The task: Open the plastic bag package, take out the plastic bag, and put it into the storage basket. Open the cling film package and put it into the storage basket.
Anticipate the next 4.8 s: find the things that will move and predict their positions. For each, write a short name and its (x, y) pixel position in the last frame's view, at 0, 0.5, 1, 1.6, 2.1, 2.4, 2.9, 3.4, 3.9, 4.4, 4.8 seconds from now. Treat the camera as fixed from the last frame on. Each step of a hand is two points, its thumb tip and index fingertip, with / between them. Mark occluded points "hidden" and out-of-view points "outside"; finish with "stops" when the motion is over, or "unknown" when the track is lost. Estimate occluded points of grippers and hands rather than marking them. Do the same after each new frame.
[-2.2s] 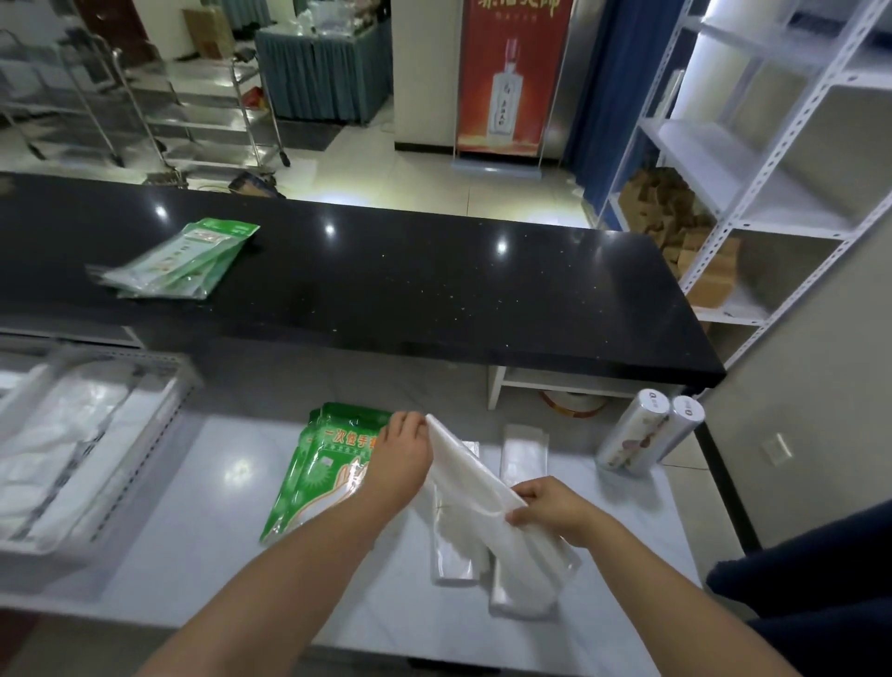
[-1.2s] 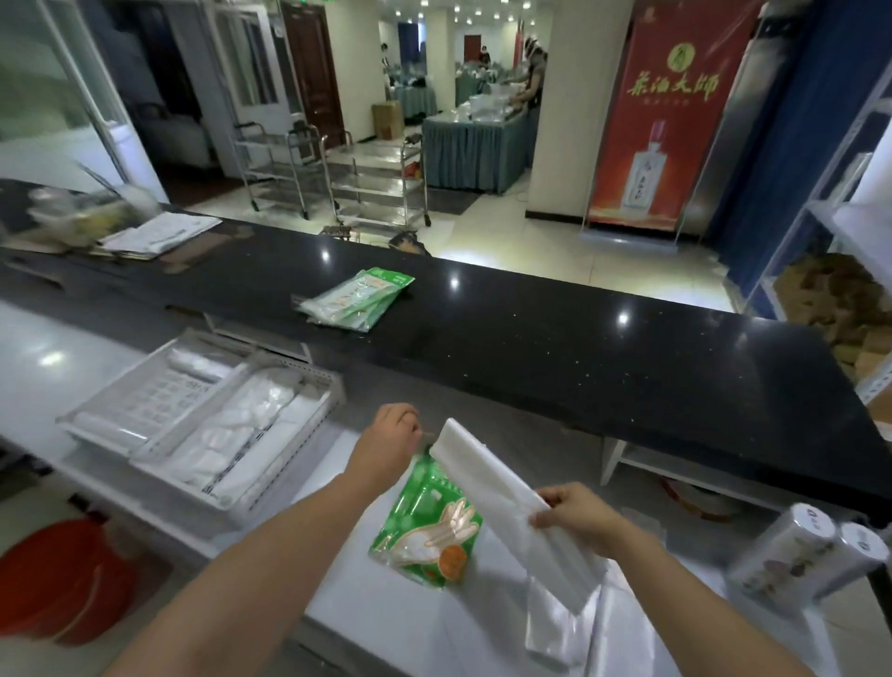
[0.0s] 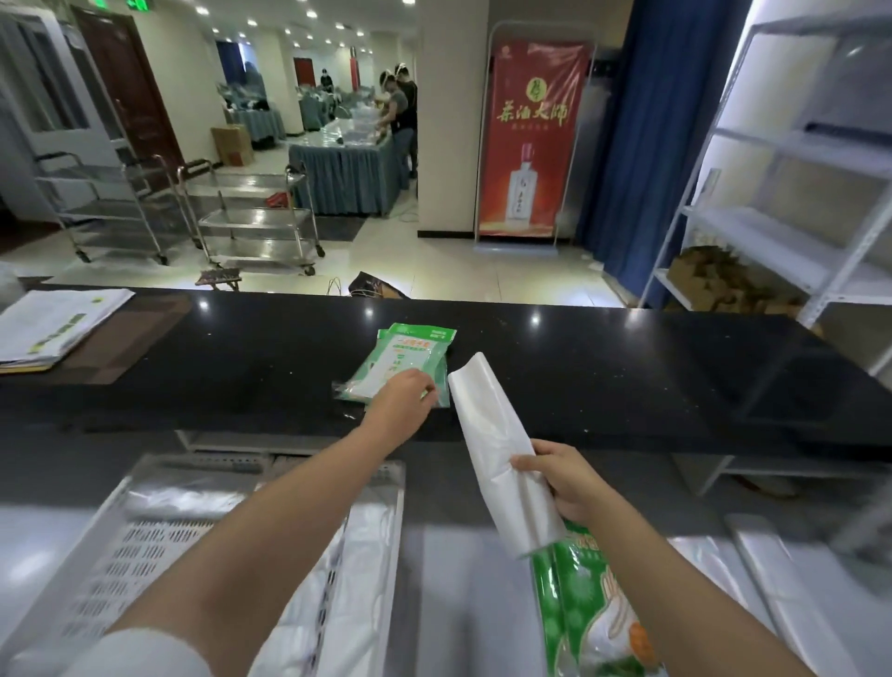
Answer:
folded stack of white plastic bags: (502, 455) (424, 557) (352, 578) (366, 583) (366, 565) stops
cling film roll with printed label: (884, 514) (884, 514) (884, 514) (884, 514) (884, 514) (884, 514) (884, 514) (884, 514) (884, 514) (890, 518) (858, 524)
left hand: (433, 388)/(428, 393) (406, 543)/(409, 534) (341, 569)/(344, 545) (350, 557)/(348, 551) (370, 549)/(394, 537) (492, 576)/(507, 568) outside (881, 637)/(875, 644) (854, 554)/(847, 560) outside (890, 522)/(869, 486)
right hand: (510, 466)/(506, 452) (429, 576)/(426, 556) (362, 583)/(359, 587) (413, 562)/(410, 576) (461, 593)/(447, 600) (586, 626)/(571, 637) outside outside outside outside outside

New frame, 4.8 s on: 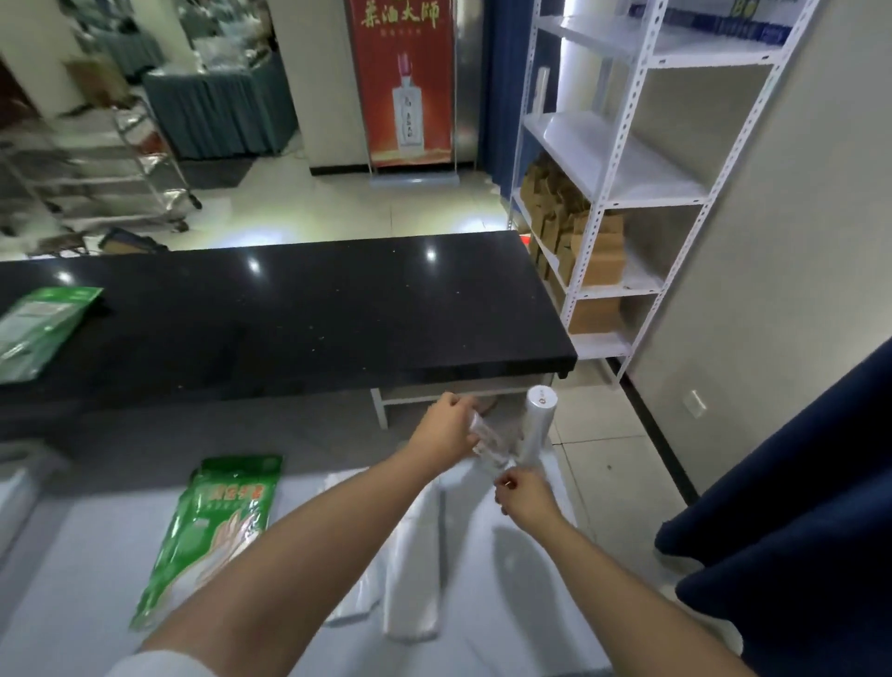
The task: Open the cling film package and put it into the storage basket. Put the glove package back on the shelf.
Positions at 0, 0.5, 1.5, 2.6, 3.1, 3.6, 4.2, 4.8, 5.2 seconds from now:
cling film roll with printed label: (485, 438) (330, 489) outside outside outside outside stops
left hand: (475, 437)/(475, 404) (308, 506)/(302, 474) outside outside outside outside outside outside outside/(35, 571)
right hand: (504, 489)/(496, 495) (365, 522)/(365, 484) outside outside outside outside outside outside (62, 631)/(49, 663)

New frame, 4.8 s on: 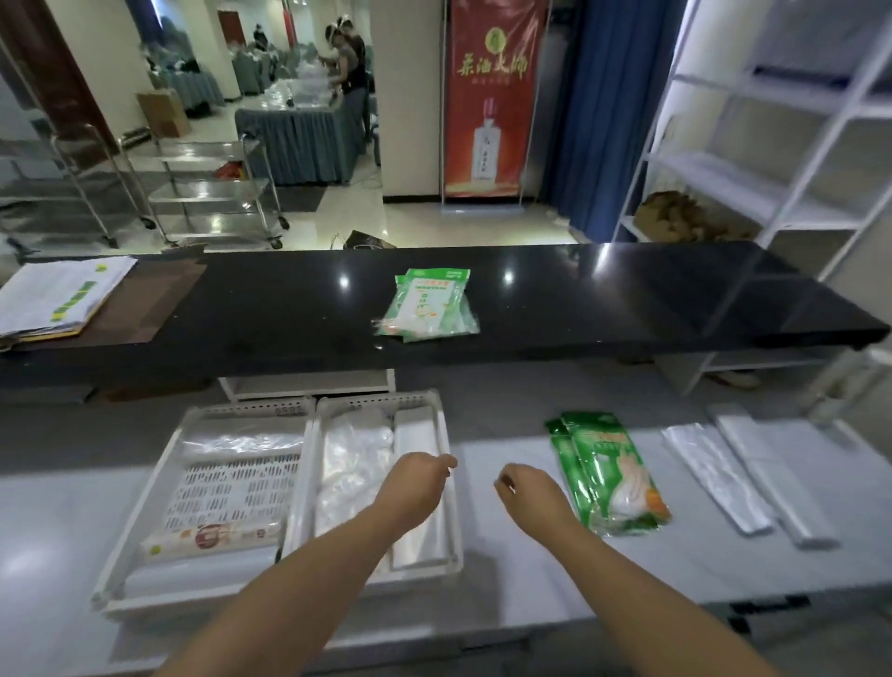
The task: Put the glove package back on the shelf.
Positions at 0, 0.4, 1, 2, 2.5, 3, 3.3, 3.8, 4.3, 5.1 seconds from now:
green disposable glove package: (615, 470) (615, 470) (615, 470) (601, 475) (594, 484) (624, 504) (690, 530) (872, 609) outside outside
green disposable glove package: (571, 469) (571, 469) (571, 469) (569, 476) (568, 491) (662, 464) (743, 491) outside outside outside
left hand: (427, 470)/(450, 458) (534, 486)/(545, 473) (573, 455)/(576, 452) (573, 453)/(579, 463) (566, 458)/(573, 464) (609, 476)/(614, 490) (677, 486)/(670, 503) (873, 549)/(863, 572) outside outside
right hand: (502, 482)/(510, 496) (619, 508)/(629, 528) (660, 494)/(667, 509) (644, 458)/(636, 467) (638, 471)/(645, 472) (670, 496)/(668, 498) (746, 520)/(743, 524) outside outside outside

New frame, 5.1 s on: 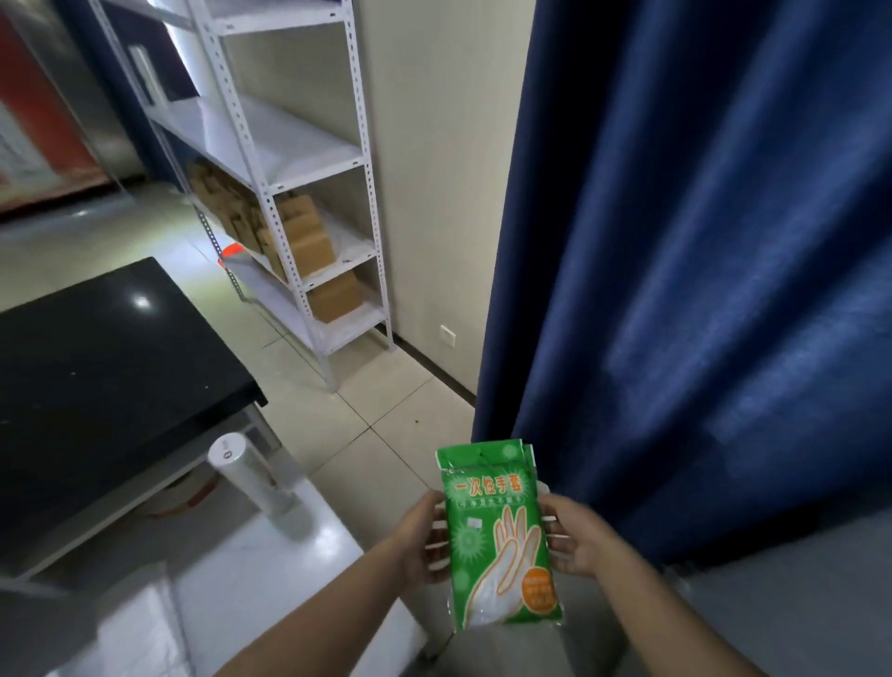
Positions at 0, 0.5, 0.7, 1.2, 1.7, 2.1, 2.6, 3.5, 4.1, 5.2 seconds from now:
green disposable glove package: (496, 533) (459, 430) (454, 398) (403, 337) (329, 279) (273, 247) (196, 225) (108, 195) (136, 127) (251, 150)
green disposable glove package: (532, 472) (471, 377) (458, 350) (404, 294) (328, 242) (267, 210) (192, 186) (109, 163) (154, 102) (284, 149)
left hand: (453, 503)/(465, 522) (421, 418)/(435, 429) (420, 390)/(431, 399) (374, 330)/(385, 338) (299, 276)/(311, 282) (243, 244)/(256, 253) (162, 220)/(180, 227) (74, 188)/(90, 194) (113, 113)/(122, 122) (243, 125)/(242, 130)
right hand: (532, 506)/(529, 519) (482, 401)/(479, 411) (471, 370)/(468, 381) (416, 314)/(415, 321) (338, 260)/(339, 267) (278, 228)/(280, 234) (205, 210)/(204, 215) (123, 181)/(123, 186) (153, 115)/(151, 119) (262, 145)/(258, 151)

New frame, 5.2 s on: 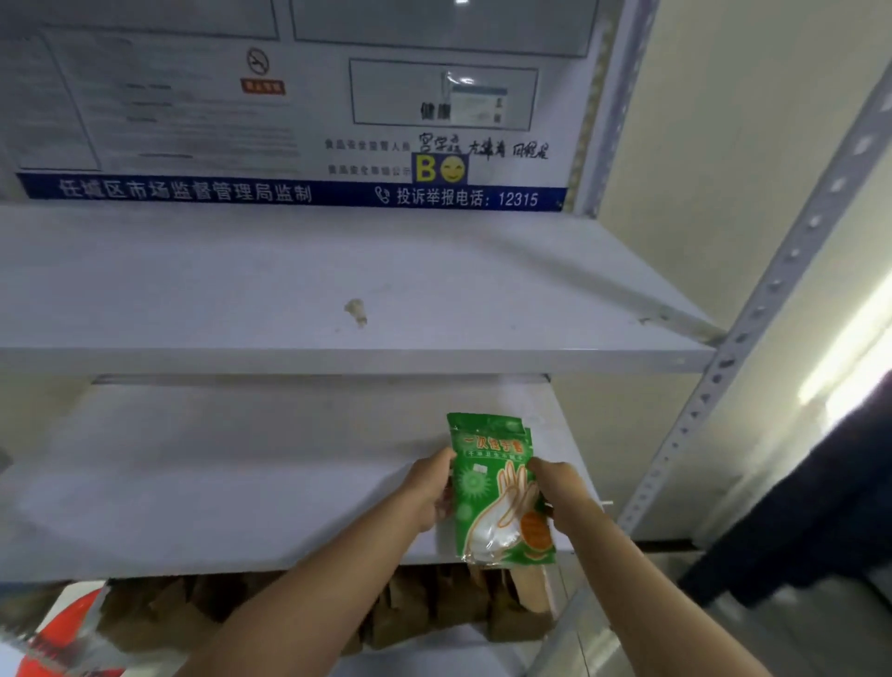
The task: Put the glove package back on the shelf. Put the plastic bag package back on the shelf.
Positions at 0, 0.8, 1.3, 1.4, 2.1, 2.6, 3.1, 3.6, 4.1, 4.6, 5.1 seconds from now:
green disposable glove package: (496, 489) (515, 487) (507, 484) (509, 486) (528, 497) (528, 497) (520, 477) (448, 479) (424, 483) (424, 477) (418, 484)
green disposable glove package: (530, 447) (544, 446) (545, 452) (544, 450) (560, 455) (560, 455) (555, 455) (529, 477) (520, 483) stops
left hand: (460, 457)/(471, 466) (474, 461)/(481, 471) (484, 491)/(486, 494) (497, 499)/(497, 499) (732, 608)/(736, 630) (744, 602)/(754, 614) (541, 517)/(538, 478) (454, 519)/(458, 479) (431, 524)/(433, 486) (445, 521)/(442, 484) (652, 584)/(645, 576)
right hand: (530, 467)/(527, 482) (542, 467)/(542, 487) (548, 502)/(554, 494) (557, 519)/(561, 511) (810, 658)/(786, 666) (822, 645)/(799, 646) (570, 509)/(553, 497) (490, 509)/(494, 474) (485, 507)/(486, 481) (492, 496)/(500, 470) (703, 578)/(700, 586)

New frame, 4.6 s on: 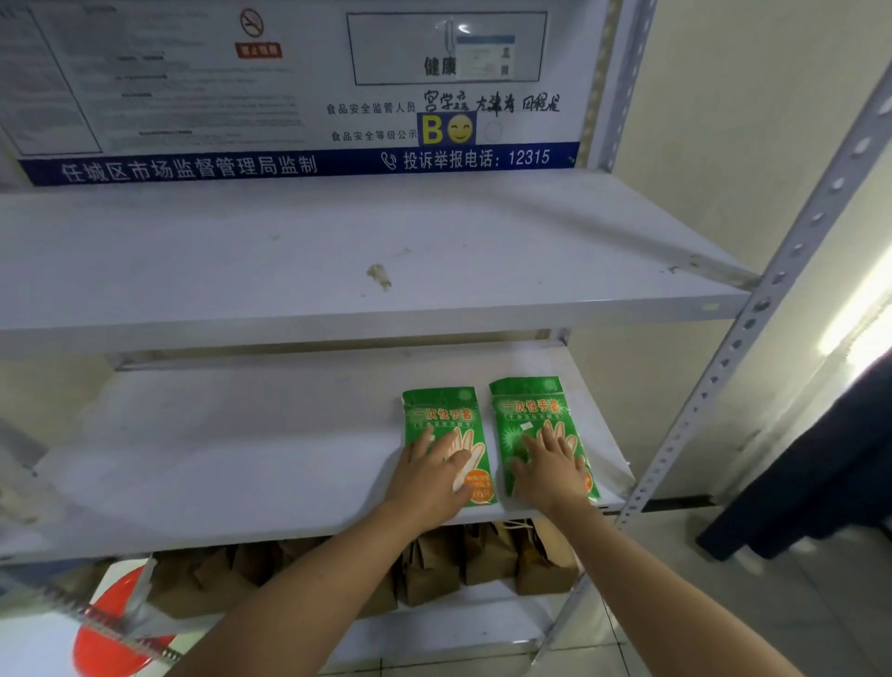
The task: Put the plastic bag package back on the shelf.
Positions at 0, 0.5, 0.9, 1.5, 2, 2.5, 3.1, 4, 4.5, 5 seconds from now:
left hand: (471, 483)/(466, 449) (680, 533)/(672, 526) (860, 547)/(857, 551) outside outside outside outside outside unknown
right hand: (516, 458)/(522, 433) (731, 524)/(728, 532) outside outside outside outside outside outside outside outside

